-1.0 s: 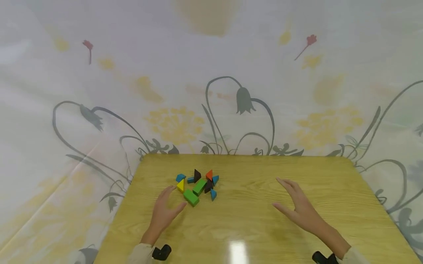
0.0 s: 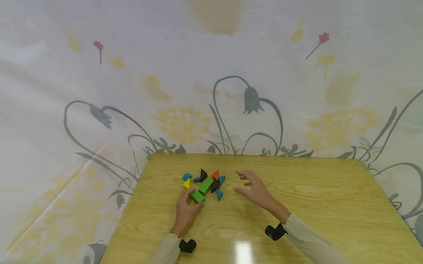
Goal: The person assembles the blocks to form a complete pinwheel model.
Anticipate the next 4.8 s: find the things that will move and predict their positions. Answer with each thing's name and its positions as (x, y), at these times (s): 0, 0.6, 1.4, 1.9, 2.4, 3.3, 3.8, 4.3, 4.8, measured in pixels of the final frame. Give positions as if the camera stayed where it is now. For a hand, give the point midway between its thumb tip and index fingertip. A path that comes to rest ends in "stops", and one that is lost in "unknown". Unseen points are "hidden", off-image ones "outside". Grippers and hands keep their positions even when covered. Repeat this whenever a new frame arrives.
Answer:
green rectangular block: (198, 197) (203, 206) (219, 219) (228, 228) (242, 235) (256, 238) stops
green rectangular block: (206, 186) (206, 186) (206, 186) (205, 187) (204, 186) (205, 185) (205, 185) (207, 180) (216, 178)
left hand: (202, 195) (206, 204) (222, 217) (232, 227) (246, 233) (260, 237) stops
right hand: (236, 179) (222, 177) (207, 182) (206, 184) (205, 184) (204, 185) (206, 185) (208, 180) (216, 176)

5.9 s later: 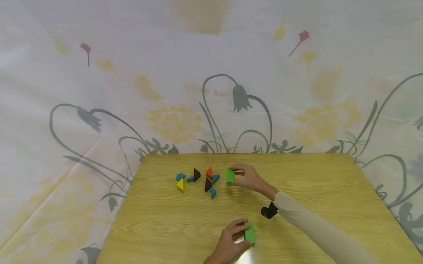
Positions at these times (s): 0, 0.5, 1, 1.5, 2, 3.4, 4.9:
green rectangular block: (231, 177) (237, 182) (244, 186) (248, 193) (250, 202) (249, 214) (248, 215)
left hand: (253, 231) (253, 231) (253, 232) (253, 231) (252, 231) (252, 231) (220, 201)
right hand: (232, 175) (238, 179) (246, 185) (249, 191) (251, 201) (250, 213) (249, 225)

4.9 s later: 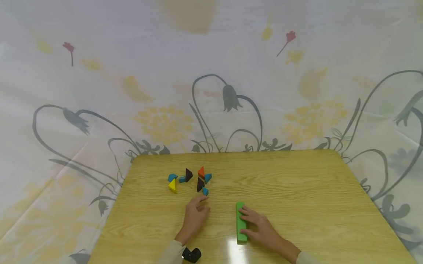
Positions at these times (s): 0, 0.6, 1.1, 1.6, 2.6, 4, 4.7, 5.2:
small blue triangular block: (205, 191) (204, 192) (204, 190) (208, 189) (228, 191) (241, 202) stops
left hand: (212, 200) (208, 190) (210, 187) (212, 188) (230, 189) (241, 200) stops

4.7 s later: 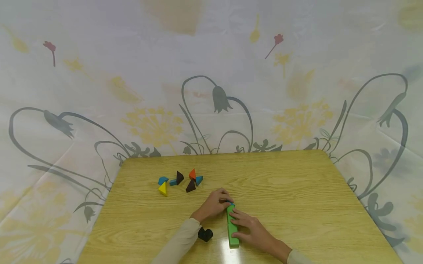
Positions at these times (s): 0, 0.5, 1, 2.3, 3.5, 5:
orange triangular block: (192, 175) (192, 175) (192, 175) (192, 175) (193, 175) (209, 173)
left hand: (234, 201) (234, 201) (234, 202) (208, 181) (195, 173) (211, 172)

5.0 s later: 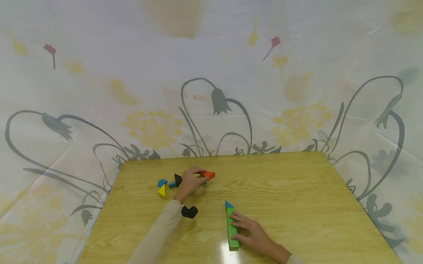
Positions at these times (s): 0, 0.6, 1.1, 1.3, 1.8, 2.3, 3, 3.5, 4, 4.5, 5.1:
orange triangular block: (208, 175) (219, 183) (225, 187) (227, 187) (230, 191) (233, 197) (233, 200) stops
left hand: (211, 174) (220, 181) (226, 185) (228, 186) (231, 190) (234, 195) (234, 197) stops

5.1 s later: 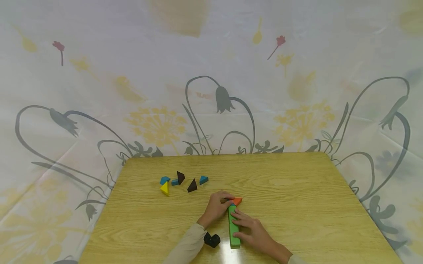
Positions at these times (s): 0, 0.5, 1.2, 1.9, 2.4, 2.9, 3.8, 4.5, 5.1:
small blue triangular block: (204, 180) (204, 180) (204, 180) (204, 180) (204, 180) (206, 178) (211, 182) (222, 186) (231, 192)
left hand: (236, 198) (235, 197) (218, 183) (208, 177) (206, 179) (211, 178) (214, 181) (225, 185) (234, 192)

